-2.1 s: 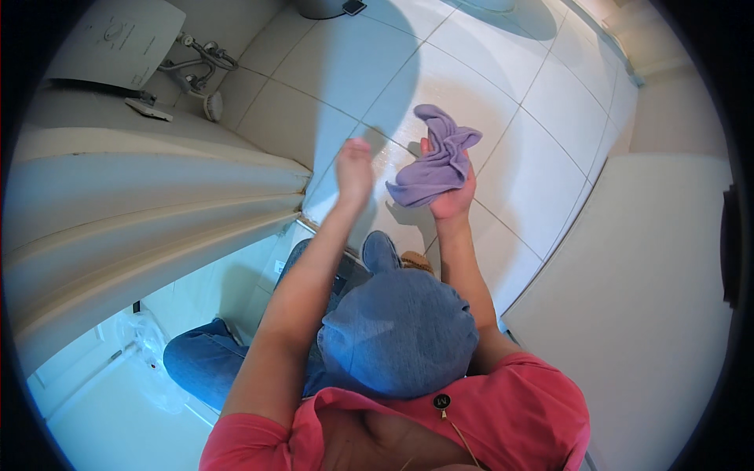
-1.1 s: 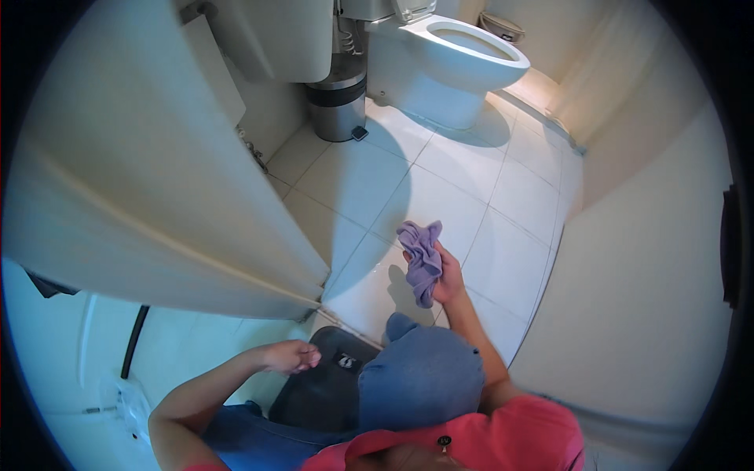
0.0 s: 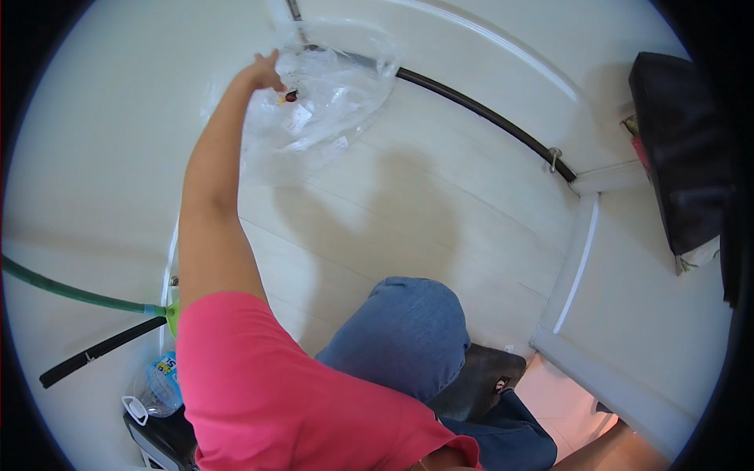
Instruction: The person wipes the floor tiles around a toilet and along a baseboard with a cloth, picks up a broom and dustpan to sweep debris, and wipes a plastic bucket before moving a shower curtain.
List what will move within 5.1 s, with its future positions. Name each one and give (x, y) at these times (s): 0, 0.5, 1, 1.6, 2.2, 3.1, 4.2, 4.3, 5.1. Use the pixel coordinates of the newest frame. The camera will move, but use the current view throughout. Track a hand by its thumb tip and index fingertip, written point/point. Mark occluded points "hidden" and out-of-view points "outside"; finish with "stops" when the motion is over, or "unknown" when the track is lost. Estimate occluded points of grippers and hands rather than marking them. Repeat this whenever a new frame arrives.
purple cleaning cloth: (603, 407) (603, 414) (604, 411) (537, 412) (507, 454) (482, 453) (576, 443) (580, 442) (606, 406)
left hand: (279, 71)/(275, 58) (296, 42)/(283, 28) (577, 242)/(584, 228) (609, 424)/(610, 433) (629, 380)/(638, 372) (614, 381)/(618, 372) (648, 426)/(654, 419) (648, 424)/(654, 418) (648, 419)/(653, 409)
right hand: (646, 335)/(640, 325) (647, 345)/(643, 334) (645, 397)/(646, 383) (539, 412)/(546, 418) (510, 448)/(511, 455) (484, 438)/(485, 448) (578, 440)/(580, 441) (581, 443)/(581, 444) (602, 408)/(604, 410)

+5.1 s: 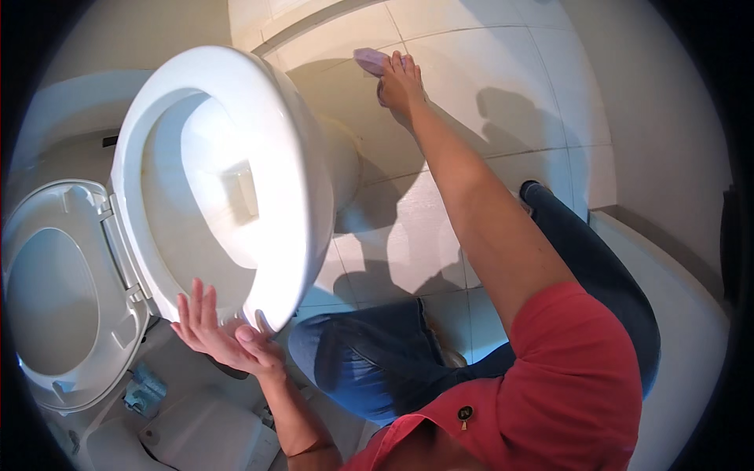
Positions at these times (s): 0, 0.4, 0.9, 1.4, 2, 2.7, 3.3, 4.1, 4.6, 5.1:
purple cleaning cloth: (375, 64) (409, 85) (458, 122) (31, 235) outside (558, 52) (381, 92) (396, 144) (555, 169) (571, 158)
left hand: (239, 324)/(209, 287) (247, 311)/(222, 287) (263, 286)/(243, 268) (255, 291)/(230, 277) (248, 292)/(222, 277) (242, 342)/(210, 303) (244, 338)/(216, 306) (248, 325)/(221, 298) (238, 322)/(209, 292) (233, 317)/(208, 285)
right hand: (388, 78)/(387, 56) (354, 132)/(339, 119) (452, 127)/(457, 124) unknown

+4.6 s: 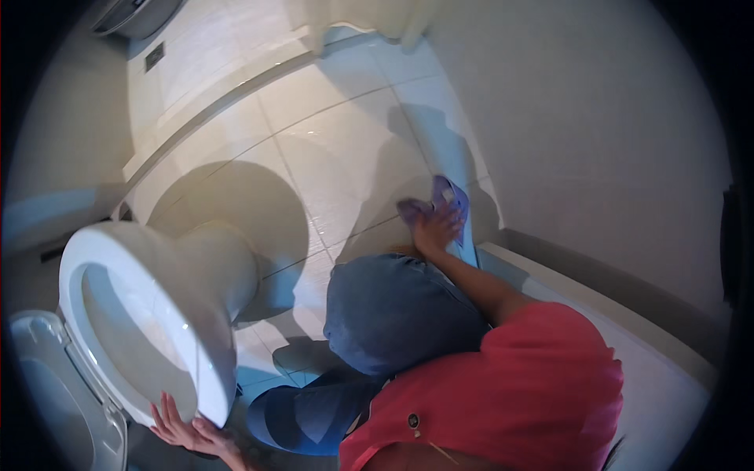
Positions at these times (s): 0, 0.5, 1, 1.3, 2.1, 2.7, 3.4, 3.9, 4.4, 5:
purple cleaning cloth: (439, 205) (453, 191) (426, 98) (391, 106) (316, 72) (187, 127) (188, 130) (165, 161) (149, 224) (161, 169)
left hand: (192, 421)/(164, 401) (187, 418)/(161, 395) (195, 418)/(164, 397) (206, 413)/(178, 387) (239, 415)/(206, 389) (267, 447)/(242, 420) (80, 161)/(76, 173) (172, 149)/(159, 166) (146, 200)/(140, 208) (164, 159)/(158, 171)
right hand: (415, 207)/(446, 196) (439, 196)/(465, 186) (402, 112)/(428, 91) (385, 126)/(384, 103) (341, 82)/(331, 63) (190, 144)/(182, 127) (204, 131)/(186, 134) (190, 92)/(185, 86) (211, 89)/(198, 82) (198, 49)/(200, 49)

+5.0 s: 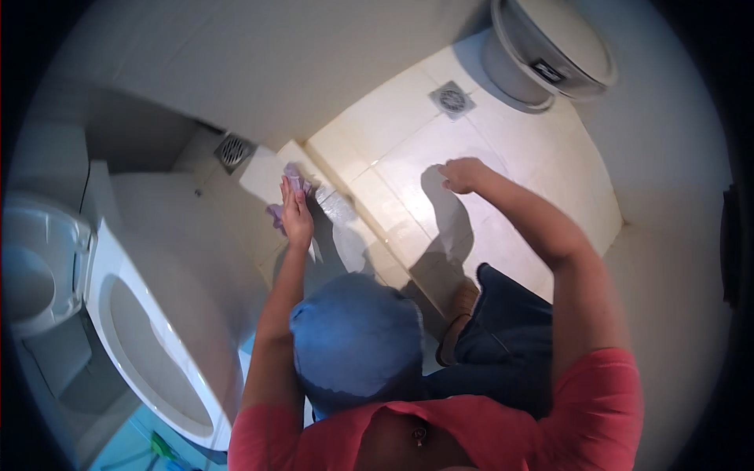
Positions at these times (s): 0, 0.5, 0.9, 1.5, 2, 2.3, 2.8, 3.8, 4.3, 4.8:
purple cleaning cloth: (291, 194) (420, 205) (495, 227) (490, 293) (550, 261) (465, 179) (515, 200) (604, 119) (543, 19) outside
left hand: (302, 198)/(289, 185) (410, 190)/(397, 185) (399, 180)/(388, 153) (265, 225)/(254, 203) (239, 89)/(258, 52) (244, 30)/outside (536, 54)/(540, 42) unknown
right hand: (439, 185)/(442, 177) (442, 225)/(431, 208) (482, 242)/(501, 226) (471, 315)/(484, 296) (533, 251)/(547, 253) (456, 205)/(468, 189) (500, 207)/(515, 201) (611, 112)/(611, 111) (543, 28)/(551, 23) outside

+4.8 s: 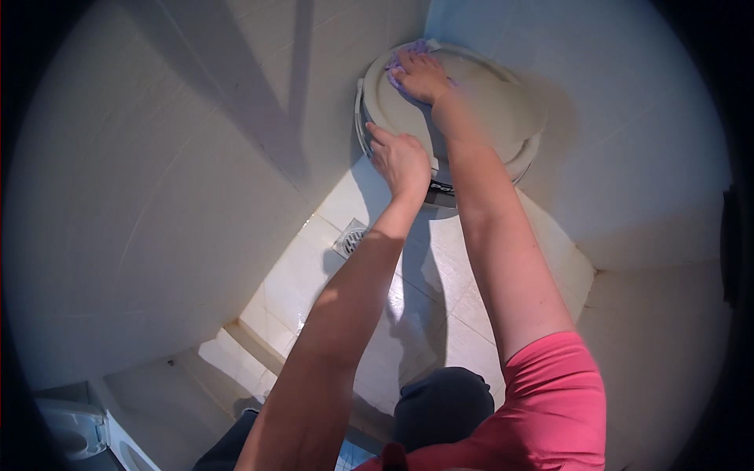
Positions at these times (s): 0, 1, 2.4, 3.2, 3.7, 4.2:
purple cleaning cloth: (409, 61) (446, 182) (338, 265) (312, 250) (383, 247) (329, 227)
left hand: (403, 132)/(365, 125) (408, 152)/(428, 159) (345, 264)/(342, 246) (329, 241)/(301, 240) (385, 234)/(388, 227) (335, 225)/(327, 210)
right hand: (395, 70)/(397, 51) (444, 155)/(442, 150) (456, 172)/(461, 143) (465, 176)/(472, 147) stops

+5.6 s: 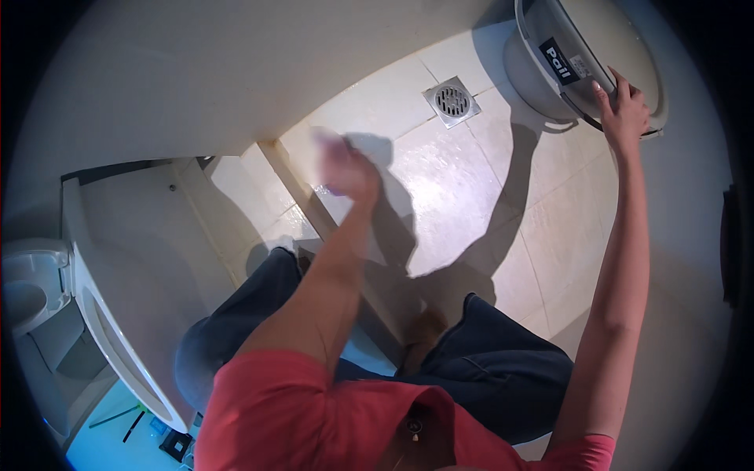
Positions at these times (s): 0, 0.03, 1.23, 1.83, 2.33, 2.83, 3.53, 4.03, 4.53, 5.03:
purple cleaning cloth: (333, 159) (343, 154) (182, 181) (102, 337) (103, 343) (104, 350) (483, 129) (376, 137) (483, 167) (332, 174)
left hand: (350, 149)/(333, 136) (367, 146)/(350, 133) (154, 115)/(181, 111) (93, 337)/(89, 327) (105, 340)/(119, 337) (82, 347)/(87, 334) (77, 319)/(62, 330) (83, 325)/(71, 329) (83, 343)/(75, 342) (81, 334)/(73, 330)
right hand: (596, 83)/(610, 66) (596, 83)/(611, 67) (192, 268)/(171, 60) (131, 352)/(117, 334) (146, 352)/(142, 341) (119, 352)/(108, 332) (495, 110)/(516, 92) (343, 157)/(353, 127) (457, 163)/(486, 153) (333, 207)/(331, 179)

